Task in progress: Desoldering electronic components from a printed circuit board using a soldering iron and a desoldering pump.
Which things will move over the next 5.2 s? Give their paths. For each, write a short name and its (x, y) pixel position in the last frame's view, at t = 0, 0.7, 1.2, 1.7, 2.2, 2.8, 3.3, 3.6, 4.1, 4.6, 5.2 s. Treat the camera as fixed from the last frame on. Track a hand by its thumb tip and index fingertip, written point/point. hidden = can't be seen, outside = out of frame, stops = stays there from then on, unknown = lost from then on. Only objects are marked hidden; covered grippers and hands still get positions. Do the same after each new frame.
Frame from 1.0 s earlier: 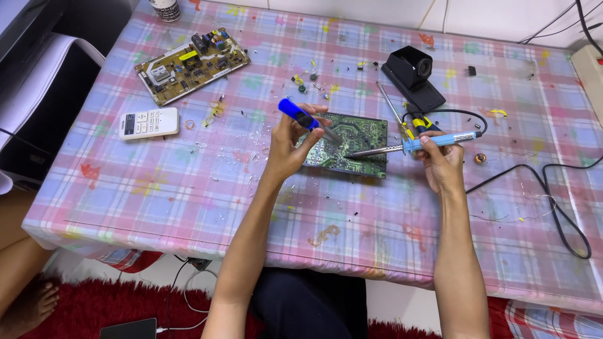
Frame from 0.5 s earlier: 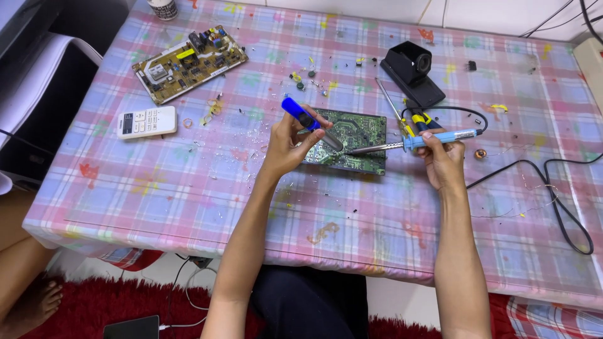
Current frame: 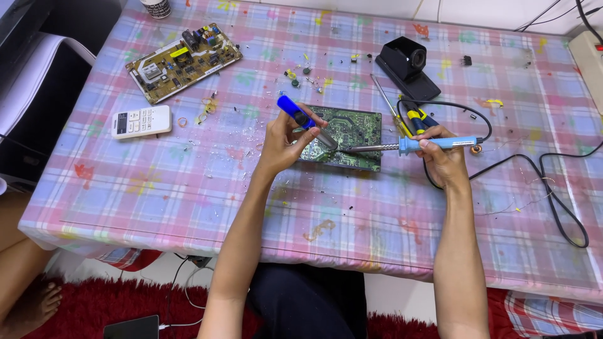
light blue soldering iron: (408, 146) (419, 142) (411, 141) (402, 123) (370, 111) (351, 107) (360, 108) (373, 114) (407, 132) (409, 136) (417, 136)
blue desoldering pump: (306, 121) (314, 127) (295, 116) (283, 110) (234, 102) (242, 109) (243, 110) (284, 110) (304, 118) (310, 121) (311, 125)
left hand: (318, 129)/(311, 115) (328, 134)/(324, 121) (309, 117)/(299, 108) (299, 111)/(287, 101) (247, 99)/(240, 92) (239, 104)/(256, 128) (254, 108)/(235, 106) (301, 115)/(273, 87) (315, 125)/(303, 105) (322, 131)/(310, 110) (324, 130)/(312, 115)
right hand: (420, 141)/(422, 140) (432, 131)/(433, 132) (422, 129)/(422, 131) (406, 114)/(410, 112) (367, 113)/(365, 97) (343, 112)/(358, 103) (357, 110)/(360, 102) (372, 113)/(377, 104) (414, 123)/(417, 122) (418, 125)/(419, 129) (428, 124)/(431, 129)

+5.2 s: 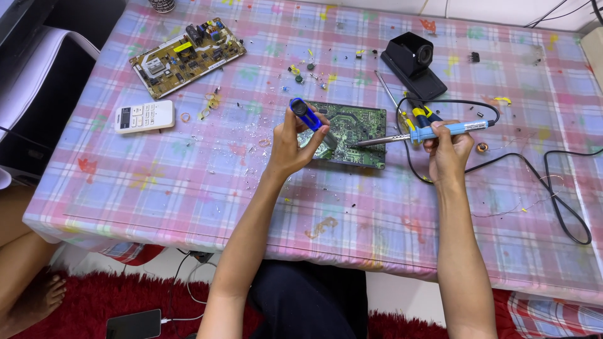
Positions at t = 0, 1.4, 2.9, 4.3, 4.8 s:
light blue soldering iron: (420, 135) (415, 132) (375, 110) (368, 111) (406, 115)
blue desoldering pump: (313, 122) (278, 108) (268, 108) stops
left hand: (326, 128)/(314, 112) (292, 107)/(271, 96) (281, 104)/(261, 96) (279, 103)/(257, 95) (282, 104)/(263, 100)
right hand: (433, 122)/(435, 128) (425, 118)/(429, 123) (374, 99)/(377, 101) (357, 99)/(376, 101) (418, 94)/(423, 99)

